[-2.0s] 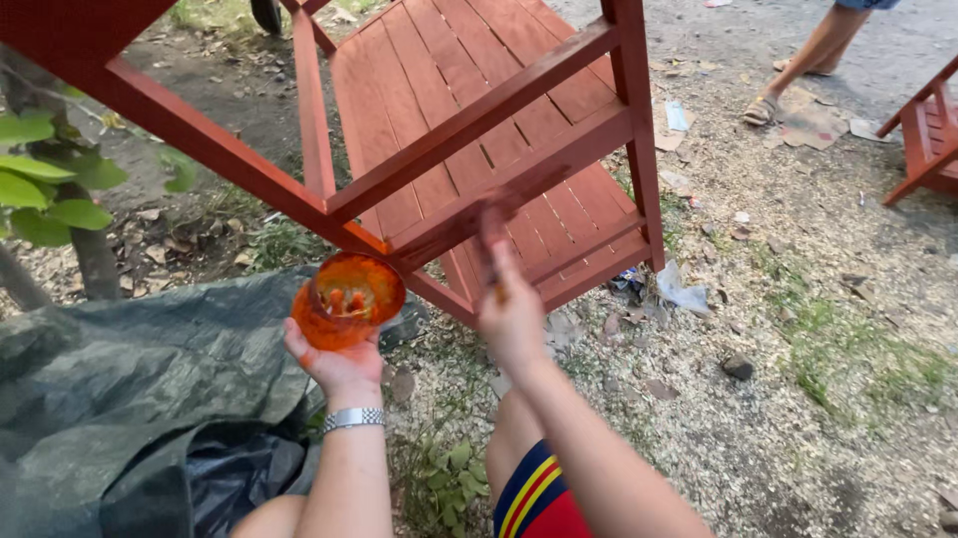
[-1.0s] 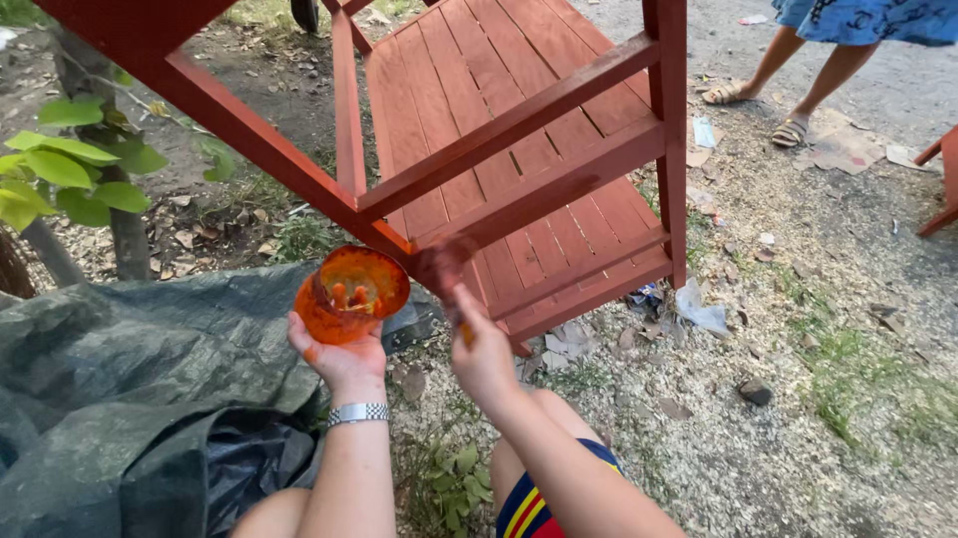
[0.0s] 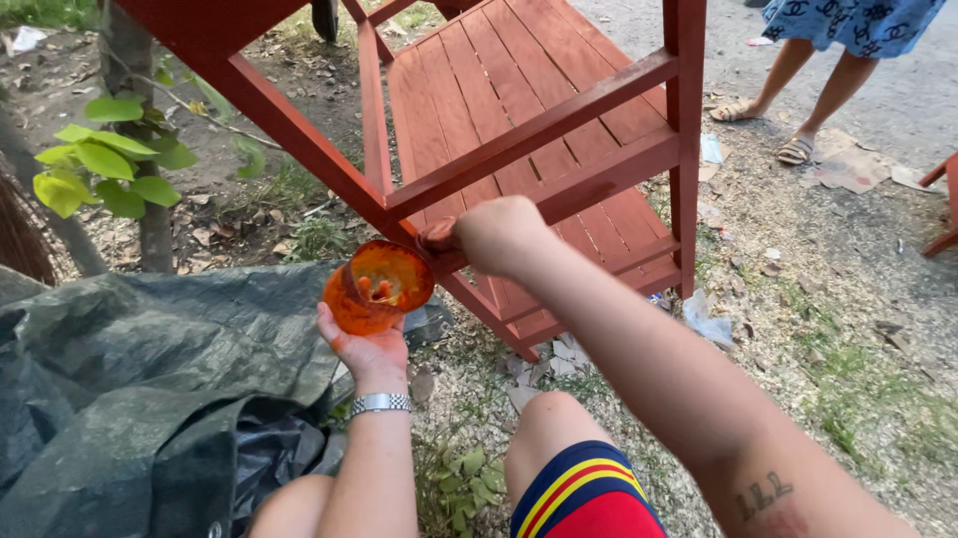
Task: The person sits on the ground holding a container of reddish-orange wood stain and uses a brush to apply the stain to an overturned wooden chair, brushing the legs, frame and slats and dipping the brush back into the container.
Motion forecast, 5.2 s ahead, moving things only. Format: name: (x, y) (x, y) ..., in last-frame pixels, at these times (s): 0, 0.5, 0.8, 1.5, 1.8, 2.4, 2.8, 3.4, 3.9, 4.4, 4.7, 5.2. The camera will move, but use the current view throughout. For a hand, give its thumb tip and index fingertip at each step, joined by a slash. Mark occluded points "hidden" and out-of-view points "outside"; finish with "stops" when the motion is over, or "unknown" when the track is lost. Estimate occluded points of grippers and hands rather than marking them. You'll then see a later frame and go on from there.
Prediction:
orange-stained plastic container: (379, 287) (367, 287) (369, 291) (370, 291) (381, 286) (379, 287) (414, 286) (432, 286) (441, 279) (446, 275) (442, 273) (451, 277)
paintbrush with orange and black handle: (445, 235) (434, 251) (485, 236) (471, 233) (500, 223) (466, 268) (664, 196) (611, 237) (538, 267) (658, 217) (621, 214) (632, 216)
left hand: (317, 306)/(341, 275) (302, 306)/(328, 273) (305, 309)/(329, 274) (305, 312)/(331, 276) (320, 305)/(344, 272) (322, 309)/(344, 276) (355, 296)/(382, 265) (373, 294)/(402, 264) (376, 293)/(406, 264) (384, 287)/(418, 261) (379, 287)/(411, 258) (390, 289)/(419, 260)
right hand: (485, 256)/(485, 250) (471, 244)/(461, 248) (521, 225)/(520, 225) (492, 237)/(496, 238) (534, 244)/(511, 213) (506, 308)/(482, 262) (658, 230)/(674, 188) (624, 272)/(627, 235) (542, 311)/(551, 271) (661, 246)/(668, 219) (618, 248)/(632, 206) (645, 249)/(646, 220)

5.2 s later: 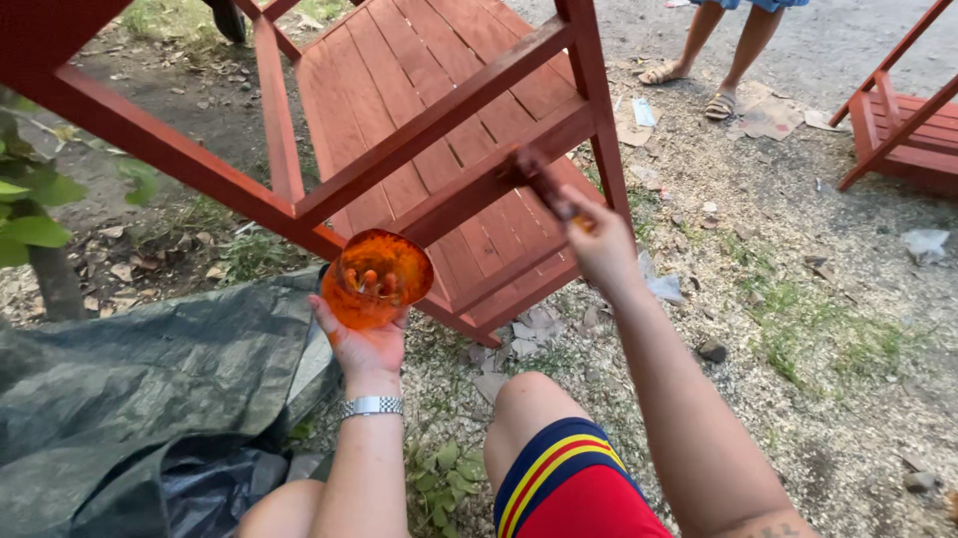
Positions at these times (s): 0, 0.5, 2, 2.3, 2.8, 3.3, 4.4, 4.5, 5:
orange-stained plastic container: (376, 279) (368, 276) (377, 269) (379, 267) (368, 271) (364, 275) (354, 275) (359, 275) (377, 269)
paintbrush with orange and black handle: (549, 191) (494, 223) (458, 272) (552, 197) (479, 246) (606, 157) (565, 165) (521, 197) (560, 177)
left hand: (307, 303)/(341, 267) (297, 298)/(334, 263) (310, 294)/(342, 259) (315, 290)/(346, 255) (301, 296)/(333, 261) (293, 300)/(328, 262) (284, 298)/(322, 261) (288, 296)/(325, 262) (310, 289)/(346, 254)
right hand: (566, 222)/(565, 193) (498, 259)/(507, 219) (467, 303)/(469, 270) (569, 231)/(567, 203) (493, 280)/(485, 249) (596, 197)/(606, 168) (561, 198)/(572, 160) (520, 230)/(528, 196) (572, 212)/(575, 184)

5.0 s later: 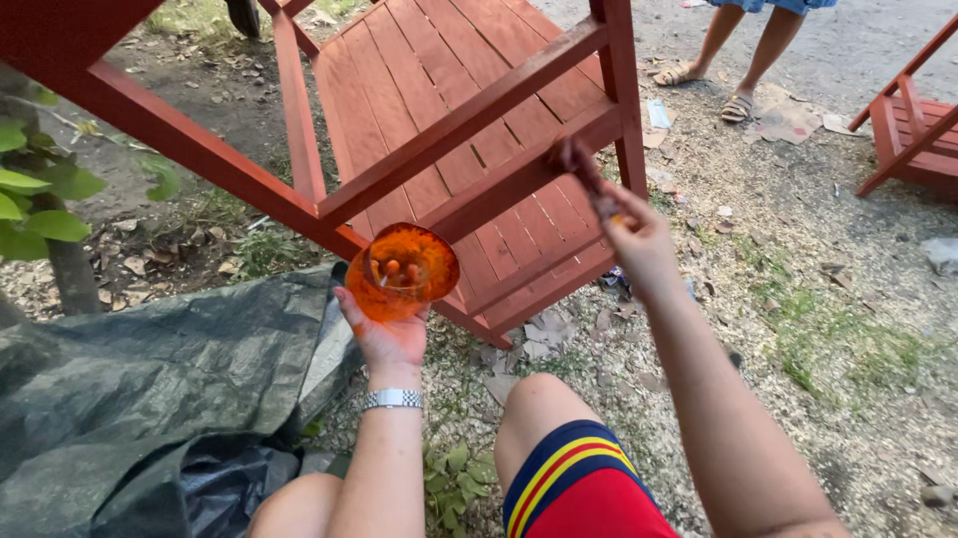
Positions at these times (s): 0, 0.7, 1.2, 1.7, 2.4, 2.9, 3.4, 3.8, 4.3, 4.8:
orange-stained plastic container: (401, 272) (400, 280) (381, 288) (408, 287) (437, 307) (423, 310) (418, 305) (423, 303) (423, 295) (427, 293)
paintbrush with orange and black handle: (590, 182) (538, 228) (666, 159) (634, 169) (523, 330) (448, 317) (454, 335) (465, 332) (503, 295) (481, 295)
left hand: (335, 292)/(370, 257) (334, 301)/(367, 264) (310, 310)/(345, 269) (339, 294)/(379, 255) (381, 303)/(401, 256) (363, 303)/(407, 269) (364, 303)/(389, 261) (367, 298)/(396, 262) (361, 290)/(399, 255) (363, 289)/(396, 248)
right hand: (602, 218)/(604, 189) (548, 253)/(545, 236) (648, 191)/(664, 161) (619, 209)/(632, 178) (556, 357)/(528, 323) (470, 333)/(460, 304) (464, 360)/(459, 344) (470, 352)/(475, 338) (551, 281)/(529, 286) (506, 273)/(493, 282)

